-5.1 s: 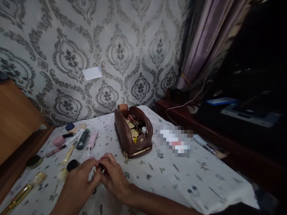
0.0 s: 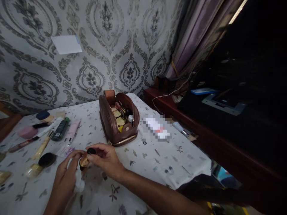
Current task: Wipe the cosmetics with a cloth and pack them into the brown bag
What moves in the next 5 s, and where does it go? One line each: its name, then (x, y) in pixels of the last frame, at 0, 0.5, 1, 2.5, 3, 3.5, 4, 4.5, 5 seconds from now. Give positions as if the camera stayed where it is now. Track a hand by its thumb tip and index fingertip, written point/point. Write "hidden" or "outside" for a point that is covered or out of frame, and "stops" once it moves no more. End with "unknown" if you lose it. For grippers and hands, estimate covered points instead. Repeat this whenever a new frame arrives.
white cloth: hidden (69, 172) (81, 176) hidden hidden hidden hidden (119, 144) (98, 165)
amber bottle with black and gold cap: (86, 158) (82, 155) (82, 158) (133, 121) hidden hidden hidden hidden hidden
right hand: (85, 158)/(85, 151) (82, 159)/(86, 155) (80, 167)/(85, 162) (137, 125)/(133, 117) unknown

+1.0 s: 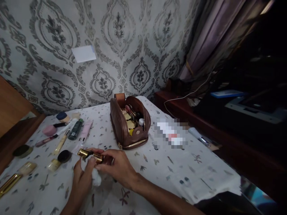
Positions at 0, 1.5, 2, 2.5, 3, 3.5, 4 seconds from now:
white cloth: (94, 174) hidden hidden hidden hidden (131, 147) (110, 166)
amber bottle with black and gold cap: (95, 157) (144, 125) hidden hidden hidden hidden hidden
right hand: (94, 166)/(97, 161) (149, 129)/(144, 120) unknown

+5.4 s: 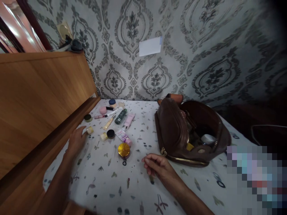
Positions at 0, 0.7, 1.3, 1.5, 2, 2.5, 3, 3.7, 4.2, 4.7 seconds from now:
white cloth: (84, 130) (103, 134) (135, 157) (130, 162) (139, 170) (139, 170) (137, 176) (142, 174) (137, 172) (139, 169)
slim shiny gold bottle: hidden (113, 141) (151, 158) (153, 163) (160, 167) (155, 167) (150, 168) (157, 168) (155, 168) (156, 159)
left hand: (85, 130)/(86, 126) (108, 129)/(109, 127) (142, 143)/(139, 150) (144, 150)/(143, 151) (151, 172)/(151, 152) (146, 152)/(140, 155) (147, 149)/(145, 144) (148, 154)/(148, 153) (149, 151)/(147, 150) (146, 148)/(146, 154)
right hand: (143, 158)/(143, 163) (143, 161)/(138, 159) (148, 160)/(144, 154) (149, 166)/(144, 156) (150, 165)/(155, 143) (138, 186)/(140, 150) (140, 178)/(145, 146) (151, 161)/(146, 152) (155, 161)/(151, 154) (157, 157)/(159, 158)

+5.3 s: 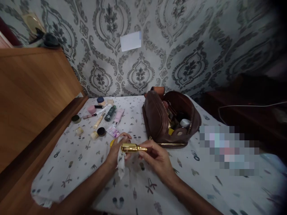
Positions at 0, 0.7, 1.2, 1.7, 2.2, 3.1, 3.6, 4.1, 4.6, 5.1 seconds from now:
white cloth: (121, 161) (145, 172) (163, 125) (160, 134) (163, 132) (164, 131) (149, 137) (143, 151) (120, 146) (118, 144)
slim shiny gold bottle: (133, 148) (164, 154) (190, 123) (177, 125) (174, 126) (170, 128) (171, 130) stops
left hand: (129, 135)/(130, 139) (155, 144)/(159, 146) (155, 125)/(171, 119) (152, 130)/(168, 121) (155, 130)/(169, 119) (152, 126)/(173, 118) (144, 135)/(157, 123) (145, 149)/(150, 142) (120, 138)/(126, 132) (94, 117)/(92, 115)
right hand: (139, 151)/(139, 149) (176, 159)/(176, 155) (208, 123)/(203, 118) (195, 124)/(187, 123) unknown

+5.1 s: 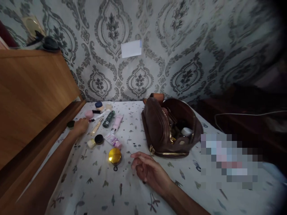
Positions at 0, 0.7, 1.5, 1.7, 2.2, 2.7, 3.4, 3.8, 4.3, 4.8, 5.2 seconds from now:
white cloth: (118, 155) (115, 153) (131, 163) (131, 169) (137, 175) (126, 174) (130, 173) (132, 172) (126, 169) (123, 163) (134, 170)
pink lip gloss tube: (89, 121) (118, 140) (132, 161) (137, 168) (139, 167) (142, 165) (138, 160) (137, 163) (135, 161) (132, 166) (128, 155)
left hand: (90, 123)/(88, 121) (120, 140)/(119, 128) (137, 153)/(129, 160) (136, 153)/(133, 158) (139, 155)/(141, 159) (133, 147)/(134, 153) unknown
right hand: (139, 158)/(131, 158) (134, 163)/(131, 159) (133, 174)/(132, 173) (134, 173)/(133, 171) (139, 173)/(133, 167) (136, 168)/(136, 162) (148, 158)/(144, 154) (147, 156)/(144, 162) (148, 163)/(140, 158) (133, 175)/(133, 166) (130, 182)/(136, 171)

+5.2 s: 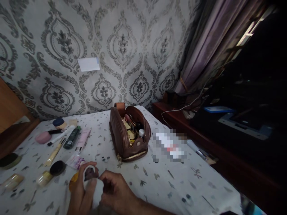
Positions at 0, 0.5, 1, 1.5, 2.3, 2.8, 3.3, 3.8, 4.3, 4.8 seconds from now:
white cloth: (96, 190) (99, 178) (105, 191) (105, 194) (83, 185) (69, 179) (78, 184) (82, 179) (87, 175) (92, 179)
pink lip gloss tube: (90, 174) (127, 113) (128, 110) (127, 110) (130, 114) stops
round jar with gold lid: (74, 181) (74, 181) (74, 181) (74, 181) (74, 181) (78, 183) (89, 185) (92, 181) (94, 178) hidden
left hand: (92, 173)/(94, 167) (100, 177)/(104, 169) (106, 180)/(111, 176) (107, 183)/(112, 178) unknown
right hand: (88, 207)/(99, 189) (125, 121)/(127, 112) (125, 118)/(125, 113) (124, 117)/(125, 113) (92, 195)/(99, 198) (85, 190)/(84, 175) (82, 195)/(83, 179) (83, 192)/(85, 177) (84, 193)/(87, 172) (83, 192)/(88, 172)

